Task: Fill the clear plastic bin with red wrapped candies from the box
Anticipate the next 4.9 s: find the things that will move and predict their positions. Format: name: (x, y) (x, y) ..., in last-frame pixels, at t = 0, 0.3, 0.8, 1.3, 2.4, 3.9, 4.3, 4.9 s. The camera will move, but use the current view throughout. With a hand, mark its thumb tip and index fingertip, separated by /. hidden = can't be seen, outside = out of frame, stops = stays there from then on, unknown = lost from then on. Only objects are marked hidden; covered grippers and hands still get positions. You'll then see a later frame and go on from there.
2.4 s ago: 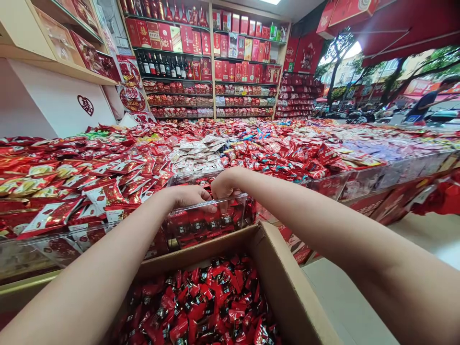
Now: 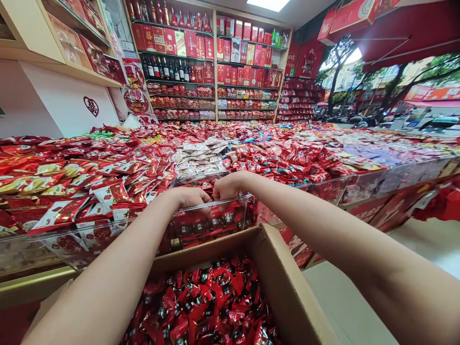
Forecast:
left hand: (215, 214)/(209, 217) (215, 218)/(208, 218) (220, 183)/(217, 186) (182, 284)/(185, 275) (187, 244)/(195, 229) (227, 213)/(221, 213) (221, 212)/(220, 211) (215, 212)/(207, 216)
right hand: (222, 218)/(220, 210) (222, 210)/(221, 207) (242, 269)/(241, 275) (213, 277)/(208, 282) (248, 210)/(242, 209) (231, 204)/(230, 200) (235, 215)/(235, 206) (232, 214)/(228, 205)

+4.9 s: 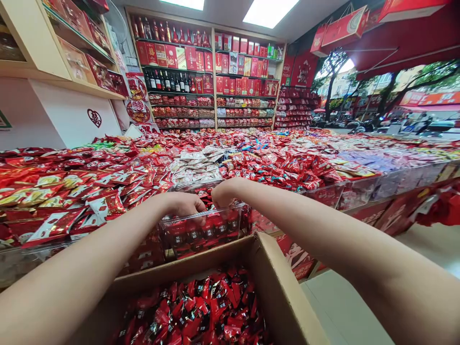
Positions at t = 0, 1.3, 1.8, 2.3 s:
left hand: (210, 222)/(202, 226) (202, 223)/(192, 226) outside outside/(187, 331)
right hand: (227, 223)/(224, 214) (221, 220)/(225, 214) (232, 339)/(230, 331) (215, 333)/(214, 332)

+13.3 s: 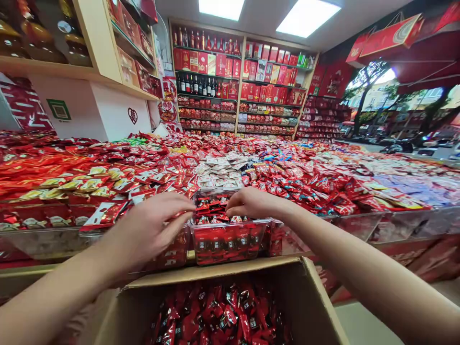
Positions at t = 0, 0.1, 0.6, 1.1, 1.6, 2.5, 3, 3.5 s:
left hand: (197, 215)/(204, 212) (209, 214)/(213, 215) (224, 228)/(213, 228) (222, 233)/(214, 229) (220, 233)/(212, 229) (221, 247)/(228, 238) (202, 308)/(204, 300) (206, 344)/(205, 296)
right hand: (231, 215)/(228, 215) (229, 223)/(228, 222) (232, 236)/(229, 229) (232, 231)/(230, 228) (233, 231)/(231, 228) (233, 197)/(235, 202) (209, 323)/(212, 318) (196, 329)/(206, 311)

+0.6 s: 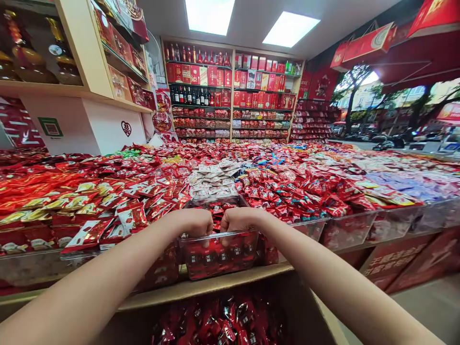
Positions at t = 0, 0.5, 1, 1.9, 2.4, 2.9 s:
left hand: (216, 240)/(205, 240) (214, 245)/(206, 241) (212, 245)/(204, 241) (208, 263)/(215, 252) (194, 330)/(197, 321) outside/(198, 316)
right hand: (225, 248)/(222, 241) (224, 242)/(223, 239) (225, 242)/(224, 239) (223, 207)/(226, 212) outside/(208, 340) outside/(198, 334)

